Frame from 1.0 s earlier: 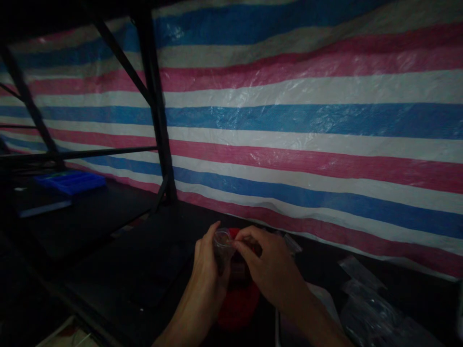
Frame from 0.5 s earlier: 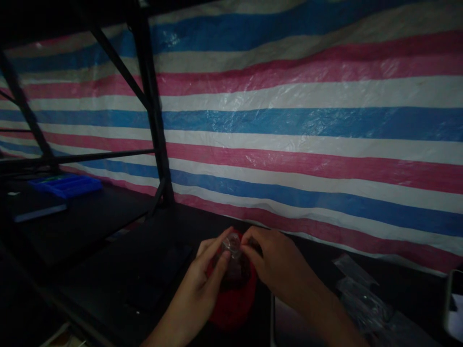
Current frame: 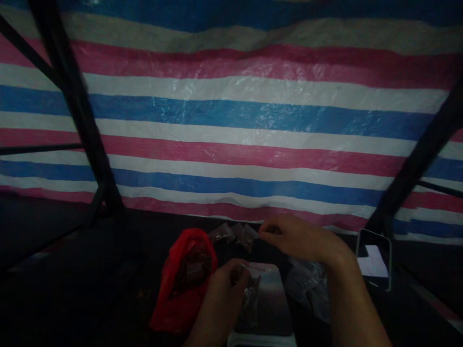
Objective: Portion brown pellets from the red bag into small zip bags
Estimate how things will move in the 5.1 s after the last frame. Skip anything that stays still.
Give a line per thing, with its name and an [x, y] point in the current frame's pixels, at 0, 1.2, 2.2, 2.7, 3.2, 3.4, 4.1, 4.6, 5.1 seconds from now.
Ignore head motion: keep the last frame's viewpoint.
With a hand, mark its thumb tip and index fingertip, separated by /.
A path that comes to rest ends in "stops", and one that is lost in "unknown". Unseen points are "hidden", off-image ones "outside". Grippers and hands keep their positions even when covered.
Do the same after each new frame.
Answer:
small clear zip bag of pellets: [250, 297] [256, 290] [183, 278] [172, 279] [167, 281] [166, 278] [210, 259] [258, 286] [256, 290]
left hand: [249, 270]/[254, 272] [220, 294]/[232, 285] [177, 283]/[187, 280] [166, 282]/[170, 270] [165, 281]/[172, 272] [171, 279]/[171, 269] [214, 260]/[205, 245] [250, 289]/[263, 289] unknown
right hand: [261, 236]/[259, 246] [260, 234]/[258, 244] [260, 234]/[257, 240] [261, 232]/[258, 238] [262, 233]/[258, 236] [263, 232]/[259, 237] [259, 235]/[253, 240] [272, 227]/[265, 227] [276, 223]/[269, 222]

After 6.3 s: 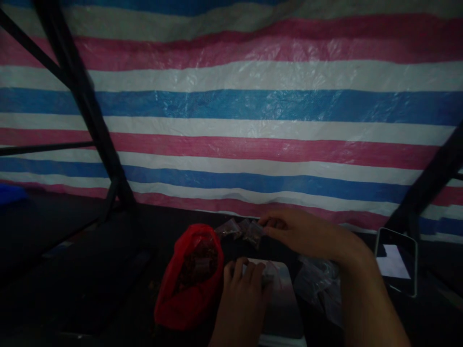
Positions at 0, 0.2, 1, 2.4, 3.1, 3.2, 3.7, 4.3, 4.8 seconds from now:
small clear zip bag of pellets: [260, 275] [242, 293] hidden [167, 260] [266, 278] [267, 279] [257, 283] stops
small clear plastic scoop cup: [203, 264] [203, 264] [201, 260] [192, 253] [211, 249] [211, 249] [211, 249] hidden hidden
left hand: [260, 282]/[264, 270] [240, 295]/[247, 276] unknown
right hand: [263, 227]/[256, 232] [244, 213]/[238, 217] [206, 264]/[192, 259] [179, 265]/[176, 254] [269, 211]/[259, 211] [272, 206]/[262, 207] [276, 186]/[265, 186] [276, 249]/[269, 249] [276, 275]/[275, 282]

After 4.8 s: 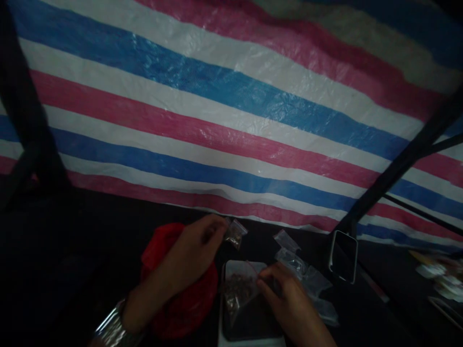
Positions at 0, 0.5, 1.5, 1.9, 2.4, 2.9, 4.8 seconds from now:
small clear zip bag of pellets: [241, 290] [230, 239] [230, 243] [229, 244] [229, 245] [228, 248] [252, 239]
left hand: [227, 228]/[230, 233] [231, 227]/[235, 229] [227, 235]/[229, 237] [228, 233]/[230, 237] [226, 233]/[228, 237] [229, 234]/[231, 239] [206, 199]/[209, 202]
right hand: [260, 278]/[258, 284] [230, 223]/[229, 219] [235, 229]/[238, 222] [233, 231]/[237, 219] [232, 232]/[238, 217] [233, 233]/[238, 219] [220, 244]/[214, 241]

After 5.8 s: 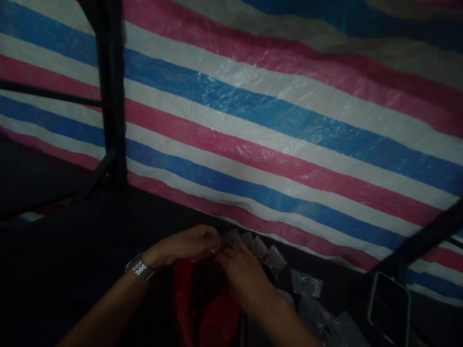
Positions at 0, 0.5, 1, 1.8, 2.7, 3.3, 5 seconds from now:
small clear zip bag of pellets: [211, 247] [220, 232] [216, 228] [218, 223] [234, 238] [212, 226] hidden
red plastic bag of pellets: [205, 299] [214, 291] [210, 290] [203, 280] [203, 280] [194, 277] [206, 272]
small clear plastic scoop cup: hidden hidden hidden [208, 274] [239, 234] [203, 273] hidden
left hand: [227, 244]/[220, 246] [235, 222]/[231, 227] [230, 214]/[225, 220] [230, 213]/[227, 219] [238, 246]/[242, 227] [222, 224]/[228, 219] unknown
right hand: [225, 272]/[214, 265] [236, 268]/[225, 268] [216, 281]/[210, 284] [212, 291]/[203, 271] [247, 236]/[226, 224] [210, 283]/[185, 280] [225, 281]/[214, 266]

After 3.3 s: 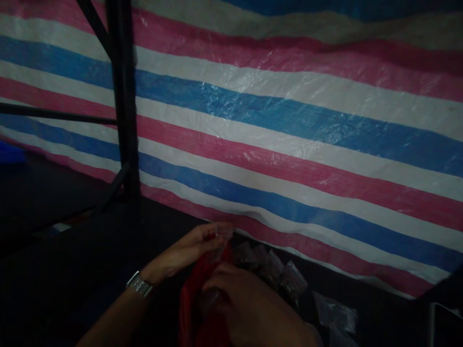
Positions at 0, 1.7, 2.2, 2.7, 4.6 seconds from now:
small clear zip bag of pellets: [221, 241] hidden hidden [181, 310] [199, 271]
red plastic bag of pellets: [203, 299] [218, 293] [215, 293] [216, 297] [218, 289]
right hand: [218, 311]/[189, 308] [236, 307]/[224, 287] [228, 298]/[214, 283] [228, 313]/[214, 294] [237, 329]/[211, 315]

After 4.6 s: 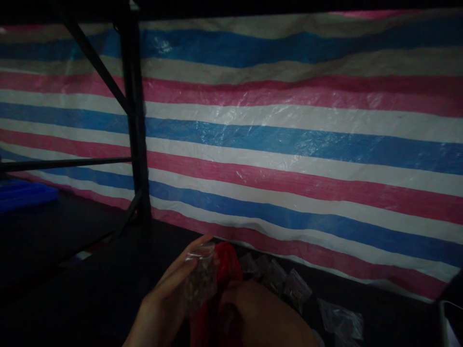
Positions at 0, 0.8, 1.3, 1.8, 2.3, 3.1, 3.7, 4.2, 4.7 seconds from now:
small clear zip bag of pellets: [200, 278] [186, 307] [178, 323] [182, 311] [225, 280] [224, 282] [236, 265] [262, 261] [247, 274]
red plastic bag of pellets: [218, 294] [219, 302] [223, 307] [241, 305] stops
small clear plastic scoop cup: hidden [229, 308] [228, 310] [236, 301] [245, 272] [243, 265] hidden hidden hidden
right hand: [239, 331]/[215, 320] [241, 308]/[223, 305] [237, 322]/[223, 310] [241, 316]/[216, 308] [246, 280]/[230, 263] [249, 274]/[236, 255] [250, 261]/[242, 264] [280, 250]/[268, 253] [262, 257]/[249, 262]

